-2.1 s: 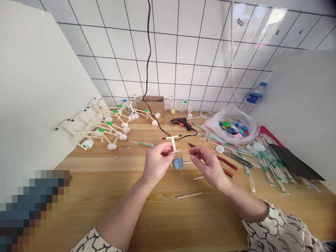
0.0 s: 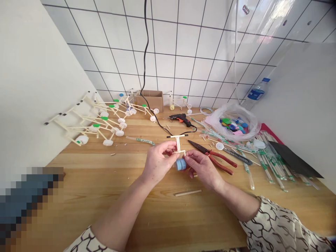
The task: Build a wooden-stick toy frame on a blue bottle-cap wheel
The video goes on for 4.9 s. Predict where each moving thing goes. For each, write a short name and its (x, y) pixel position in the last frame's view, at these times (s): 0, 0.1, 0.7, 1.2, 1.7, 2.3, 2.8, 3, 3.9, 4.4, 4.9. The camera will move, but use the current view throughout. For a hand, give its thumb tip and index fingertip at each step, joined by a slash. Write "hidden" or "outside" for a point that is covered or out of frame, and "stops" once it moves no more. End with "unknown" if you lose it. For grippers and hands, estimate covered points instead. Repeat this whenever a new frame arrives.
left hand: (179, 153)/(180, 146) (179, 153)/(180, 146) (178, 146)/(179, 149) stops

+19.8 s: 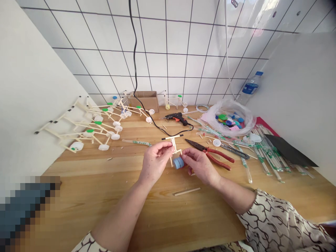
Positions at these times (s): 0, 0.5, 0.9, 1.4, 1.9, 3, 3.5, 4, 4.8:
left hand: (176, 147)/(174, 146) (176, 147)/(174, 146) (176, 147)/(174, 146) (176, 147)/(174, 145) (175, 148)/(174, 145) (175, 148)/(174, 146) (173, 144)/(174, 150) (161, 137)/(172, 147) (165, 139)/(172, 147)

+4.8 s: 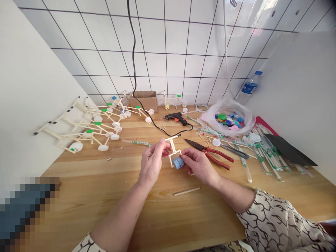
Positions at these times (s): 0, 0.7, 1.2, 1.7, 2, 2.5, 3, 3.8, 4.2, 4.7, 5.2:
left hand: (165, 140)/(171, 147) (173, 144)/(173, 145) (175, 146)/(173, 146) (174, 146)/(173, 146) (175, 147)/(173, 147) (174, 145)/(172, 145) (165, 140)/(170, 145) (167, 142)/(170, 143) (168, 142)/(170, 144) (167, 142)/(170, 145) (164, 139)/(169, 145)

